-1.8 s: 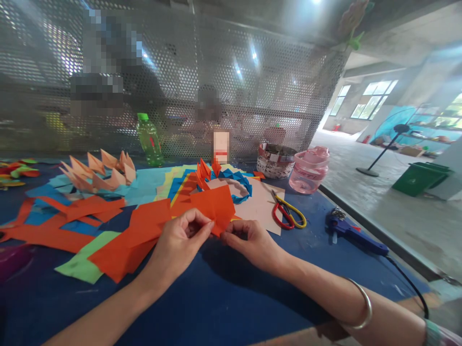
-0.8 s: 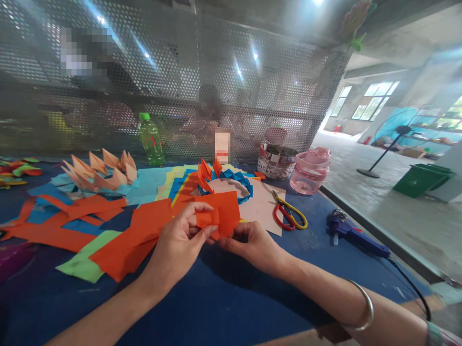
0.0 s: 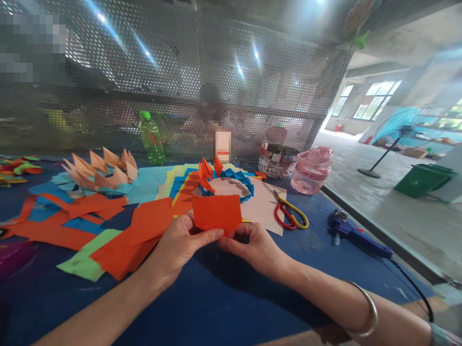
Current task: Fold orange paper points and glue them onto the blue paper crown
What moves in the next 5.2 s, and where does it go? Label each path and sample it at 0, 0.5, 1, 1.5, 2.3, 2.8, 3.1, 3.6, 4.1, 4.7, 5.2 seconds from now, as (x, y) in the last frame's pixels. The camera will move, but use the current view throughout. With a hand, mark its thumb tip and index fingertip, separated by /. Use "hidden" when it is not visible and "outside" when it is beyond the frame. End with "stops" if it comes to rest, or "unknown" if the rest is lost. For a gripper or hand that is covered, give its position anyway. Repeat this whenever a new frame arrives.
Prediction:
orange origami paper: (218, 213) (218, 212) (216, 214) (216, 215) (217, 216) (224, 210) (228, 211) stops
left hand: (227, 230)/(222, 215) (226, 229)/(224, 226) (225, 229)/(219, 224) (227, 233)/(221, 223) (230, 235)/(221, 226) (231, 230)/(227, 242) (230, 231)/(227, 240) (230, 229)/(227, 241) (227, 229)/(224, 238) (229, 227)/(225, 237) (231, 231)/(228, 244)
right hand: (218, 240)/(228, 251) (219, 241)/(229, 252) (229, 223)/(231, 219) (226, 228)/(226, 231) (224, 231)/(226, 234) (228, 226)/(229, 226) (224, 232)/(224, 235) (223, 239)/(221, 242) (220, 245)/(217, 242) (225, 228)/(228, 235) (226, 231)/(234, 238)

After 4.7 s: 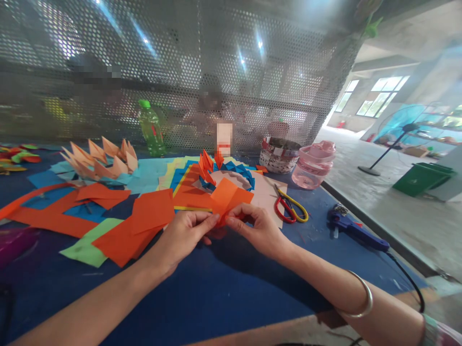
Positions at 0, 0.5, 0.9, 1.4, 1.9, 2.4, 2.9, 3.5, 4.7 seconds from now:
left hand: (230, 217)/(225, 228) (232, 221)/(228, 234) (234, 222)/(229, 232) (232, 228)/(229, 234) (231, 228)/(228, 234) (229, 225)/(226, 230) (228, 223)/(225, 230) (229, 222)/(226, 229) (227, 224)/(218, 231)
right hand: (226, 219)/(228, 225) (226, 221)/(234, 229) (227, 223)/(235, 229) (228, 222)/(237, 228) (228, 221)/(239, 225) (226, 219)/(236, 224) (228, 215)/(238, 222) (228, 218)/(238, 220) (232, 213)/(239, 204)

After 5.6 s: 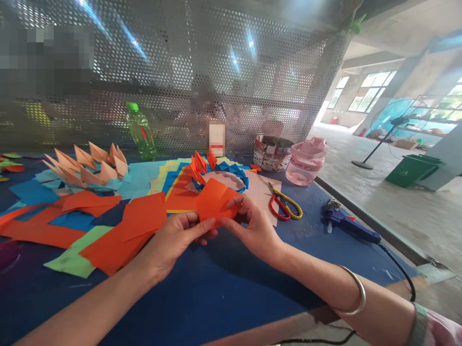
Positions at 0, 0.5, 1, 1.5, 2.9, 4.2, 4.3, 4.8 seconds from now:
orange origami paper: (216, 201) (214, 206) (211, 213) (210, 208) stops
left hand: (221, 221)/(217, 226) (215, 222)/(207, 231) (208, 213)/(204, 215) (199, 203)/(199, 202) (222, 228)/(217, 222) (221, 227)/(215, 231) (221, 227)/(215, 232) (219, 225)/(210, 230)
right hand: (221, 220)/(227, 209) (242, 212)/(227, 197) (218, 233)/(211, 234) (222, 221)/(218, 221) (218, 220)/(217, 210) (219, 221)/(218, 220) (219, 221)/(220, 223) (220, 216)/(222, 227)

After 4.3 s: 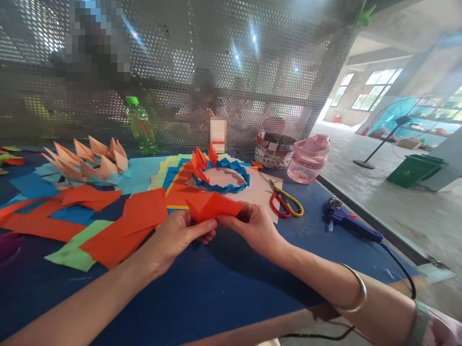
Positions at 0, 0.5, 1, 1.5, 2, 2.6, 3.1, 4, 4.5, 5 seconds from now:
orange origami paper: (213, 206) (213, 202) (214, 203) (212, 204) (214, 199) (206, 199) (215, 201) stops
left hand: (221, 223)/(215, 228) (220, 221)/(211, 226) (216, 218)/(210, 217) (220, 222)/(218, 223) (215, 213)/(208, 216) (211, 211)/(209, 209) (213, 212)/(207, 215) (222, 219)/(216, 223) (226, 224)/(223, 224) (223, 223)/(221, 225)
right hand: (220, 217)/(221, 219) (220, 212)/(223, 223) (217, 218)/(221, 227) (216, 220)/(219, 231) (219, 215)/(220, 228) (229, 221)/(226, 191) (221, 223)/(214, 216) (222, 215)/(231, 217) (223, 217)/(230, 219) (222, 214)/(238, 189)

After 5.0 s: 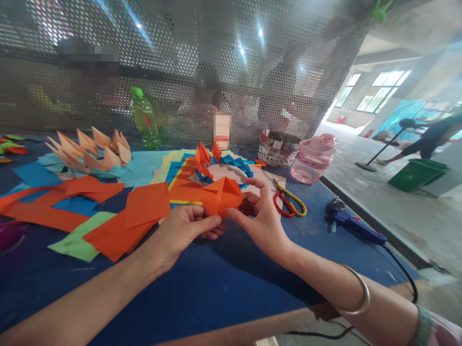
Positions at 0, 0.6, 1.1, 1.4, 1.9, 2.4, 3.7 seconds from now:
orange origami paper: (221, 197) (221, 198) (222, 201) (223, 199) (222, 199) (224, 201) (218, 219)
left hand: (227, 219)/(225, 221) (227, 219)/(225, 222) (227, 223)/(222, 227) (228, 224)/(221, 228) (228, 220)/(218, 228) (225, 221)/(218, 225) (216, 214)/(209, 203)
right hand: (226, 211)/(243, 186) (227, 208)/(233, 192) (220, 221)/(231, 194) (223, 218)/(230, 194) (226, 209)/(230, 195) (244, 191)/(233, 197) (227, 222)/(220, 229)

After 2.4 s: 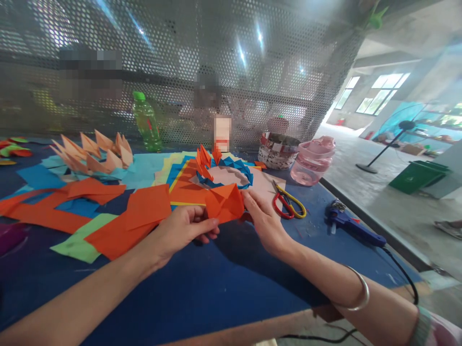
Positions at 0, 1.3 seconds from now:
orange origami paper: (224, 203) (219, 220)
left hand: (225, 223)/(218, 226) (216, 216)/(210, 204)
right hand: (243, 193)/(233, 199) (227, 223)/(220, 230)

